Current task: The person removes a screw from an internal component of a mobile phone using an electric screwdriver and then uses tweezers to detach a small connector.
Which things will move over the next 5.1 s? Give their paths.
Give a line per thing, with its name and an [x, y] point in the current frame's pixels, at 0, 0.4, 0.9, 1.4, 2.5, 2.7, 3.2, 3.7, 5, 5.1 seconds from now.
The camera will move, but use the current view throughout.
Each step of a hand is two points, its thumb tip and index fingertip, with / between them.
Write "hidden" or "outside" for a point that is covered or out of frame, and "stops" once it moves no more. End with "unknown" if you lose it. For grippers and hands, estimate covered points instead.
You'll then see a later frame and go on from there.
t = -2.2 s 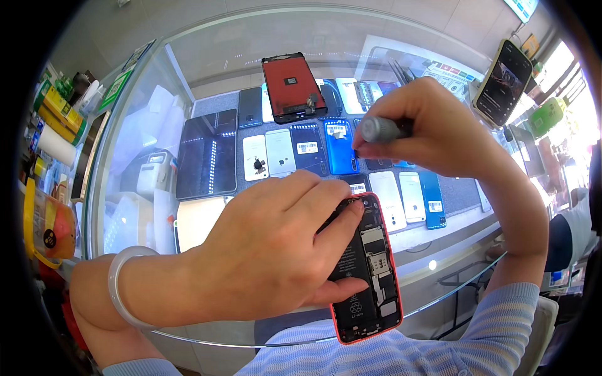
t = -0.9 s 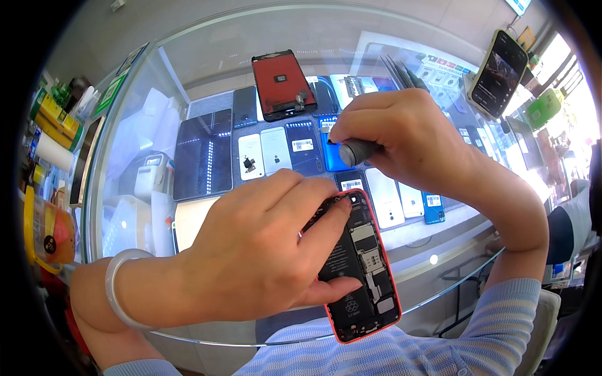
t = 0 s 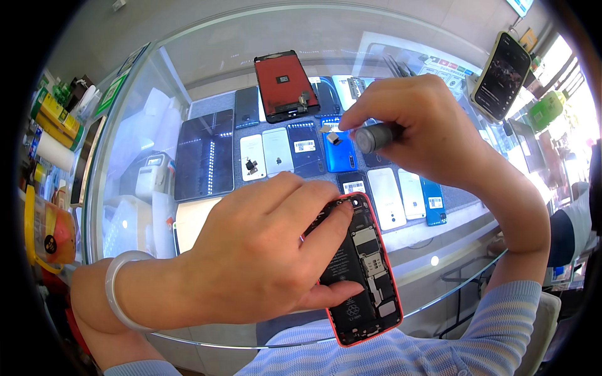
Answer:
gray precision screwdriver: [377, 137] [387, 112] [398, 109] [401, 109] [382, 157] [445, 82] [428, 145] [446, 165] stops
small phone camera module: [334, 138] [341, 133] [354, 151] [357, 154] [335, 133] stops
left hand: [343, 284]/[341, 210] [342, 282]/[342, 210] [346, 284]/[343, 212] [346, 283]/[343, 210] [344, 285]/[342, 210] [346, 282]/[345, 211] [338, 330]/[342, 274] [346, 322]/[341, 244] [337, 313]/[317, 224] [339, 313]/[319, 224]
right hand: [371, 140]/[352, 128] [355, 137]/[355, 127] [364, 136]/[350, 148] [371, 138]/[353, 149] [351, 144]/[348, 123] [373, 71]/[356, 69] [430, 79]/[425, 91] [435, 161]/[460, 101] [420, 192]/[453, 76] [414, 195]/[452, 74]

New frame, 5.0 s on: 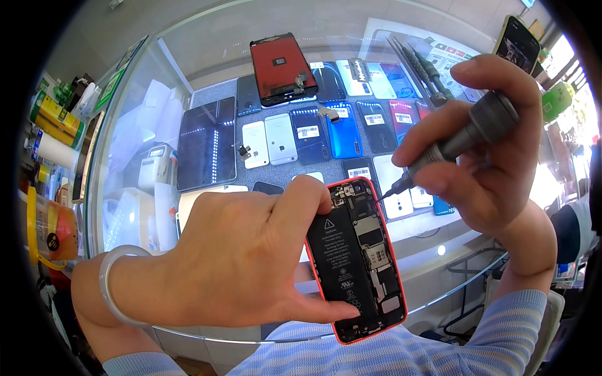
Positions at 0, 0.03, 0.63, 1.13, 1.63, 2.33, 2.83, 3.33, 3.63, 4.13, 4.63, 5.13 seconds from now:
gray precision screwdriver: [450, 149] [450, 149] [450, 135] [453, 158] [443, 188] [456, 285] [424, 315] [419, 318] [424, 309] [466, 313] [450, 306] [434, 299]
left hand: [336, 309]/[314, 215] [338, 309]/[316, 214] [325, 312]/[340, 225] [327, 322]/[337, 239] [340, 335]/[349, 288] [337, 326]/[332, 307] [328, 319]/[324, 305] [333, 324]/[338, 306] [330, 317]/[332, 306] [320, 321]/[333, 306] [318, 321]/[320, 304] [330, 326]/[348, 305]
right hand: [426, 181]/[460, 51] [420, 184]/[460, 47] [409, 170]/[452, 41] [411, 186]/[439, 53] [412, 232]/[423, 100] [403, 308]/[465, 295] [408, 336]/[418, 354] [411, 353]/[434, 339] [415, 352]/[435, 331] [411, 355]/[425, 341] [411, 357]/[428, 346] [432, 334]/[443, 322]

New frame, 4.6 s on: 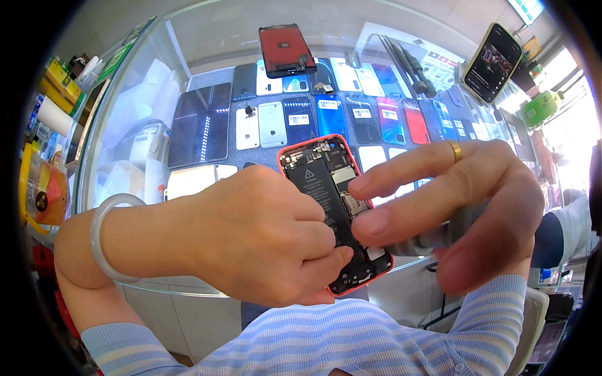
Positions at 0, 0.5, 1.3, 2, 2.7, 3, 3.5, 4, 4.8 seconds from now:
gray precision screwdriver: [435, 236] [420, 229] [438, 103] [452, 112] [413, 184] [412, 194] [410, 212] [409, 204] [412, 189]
left hand: [305, 278]/[308, 255] [316, 286]/[335, 259] [328, 266]/[340, 236] [328, 203]/[329, 194] [318, 229]/[327, 223] [314, 232]/[322, 223] [246, 104]/[238, 94] [193, 83]/[194, 79] [297, 302]/[322, 247]
right hand: [404, 300]/[421, 275] [422, 273]/[432, 246] [421, 159]/[430, 10] [404, 169]/[466, 5] [378, 195]/[409, 121] [378, 251]/[389, 200] [402, 220]/[397, 200] [396, 220]/[404, 177] [399, 208]/[405, 148]

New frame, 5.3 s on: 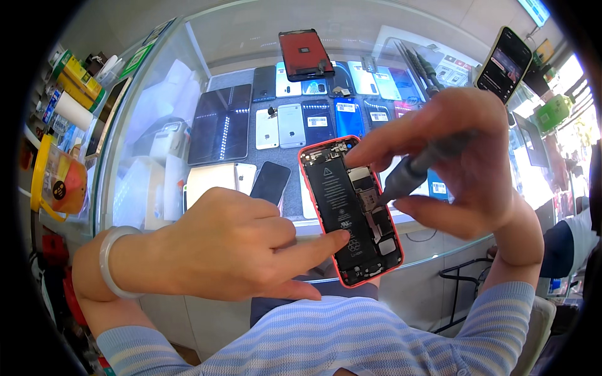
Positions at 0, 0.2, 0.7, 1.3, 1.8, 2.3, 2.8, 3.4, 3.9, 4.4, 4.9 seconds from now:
gray precision screwdriver: [417, 169] [423, 175] [419, 190] [434, 165] [424, 158] [436, 129] [442, 120] [434, 124] [454, 121] [460, 119] [473, 107]
right hand: [401, 202]/[422, 114] [411, 194]/[423, 140] [414, 216]/[433, 146] [416, 198]/[444, 70] [408, 196]/[470, 36] [417, 162]/[466, 37] [422, 150]/[465, 36] [415, 154]/[460, 32] [431, 151]/[482, 30] [441, 151]/[496, 33] [460, 126]/[495, 28]

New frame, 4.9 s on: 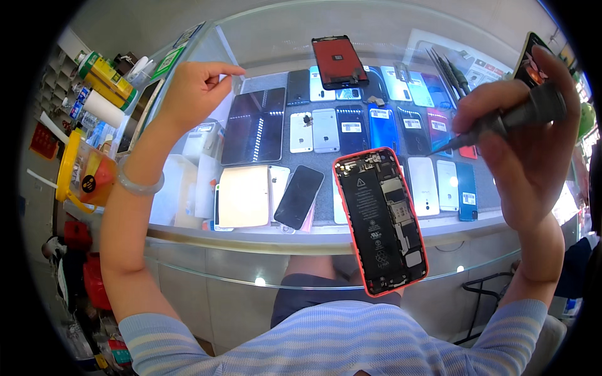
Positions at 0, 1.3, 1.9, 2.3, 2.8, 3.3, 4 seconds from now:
gray precision screwdriver: [501, 123] [496, 203] [486, 200] [506, 219] [429, 285] [411, 292] [414, 258]
left hand: [229, 80]/[241, 72] [318, 267]/[356, 239] [318, 265]/[355, 238] [320, 265]/[357, 238] [313, 266]/[350, 240] [311, 266]/[347, 238] [318, 267]/[355, 239]
right hand: [488, 143]/[521, 41] [446, 225]/[439, 227] [437, 223]/[431, 229] [436, 238]/[428, 226] [416, 262]/[411, 246] [411, 266]/[418, 253] [413, 256]/[402, 244]

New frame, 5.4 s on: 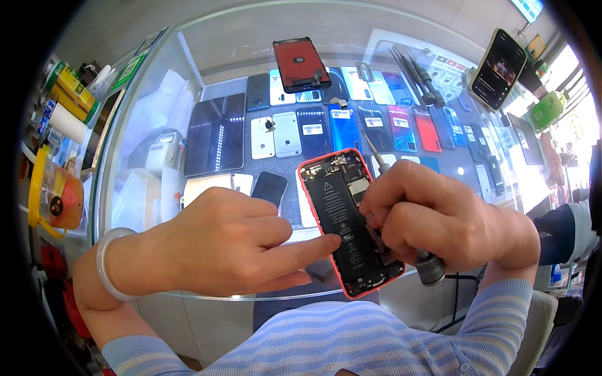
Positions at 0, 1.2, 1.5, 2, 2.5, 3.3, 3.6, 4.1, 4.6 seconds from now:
gray precision screwdriver: [423, 258] [409, 216] [409, 201] [392, 231] [438, 180] [433, 167] [431, 167] [446, 157] [464, 179]
small metal connector cover: hidden [379, 225] [379, 223] [327, 254] hidden hidden hidden hidden hidden
right hand: [389, 238]/[402, 238] [385, 239]/[397, 214] [383, 237]/[400, 204] [338, 247]/[380, 233] [374, 199]/[409, 172] [373, 190]/[395, 156] [373, 202]/[388, 155] [394, 142]/[380, 135] [423, 231]/[434, 180]

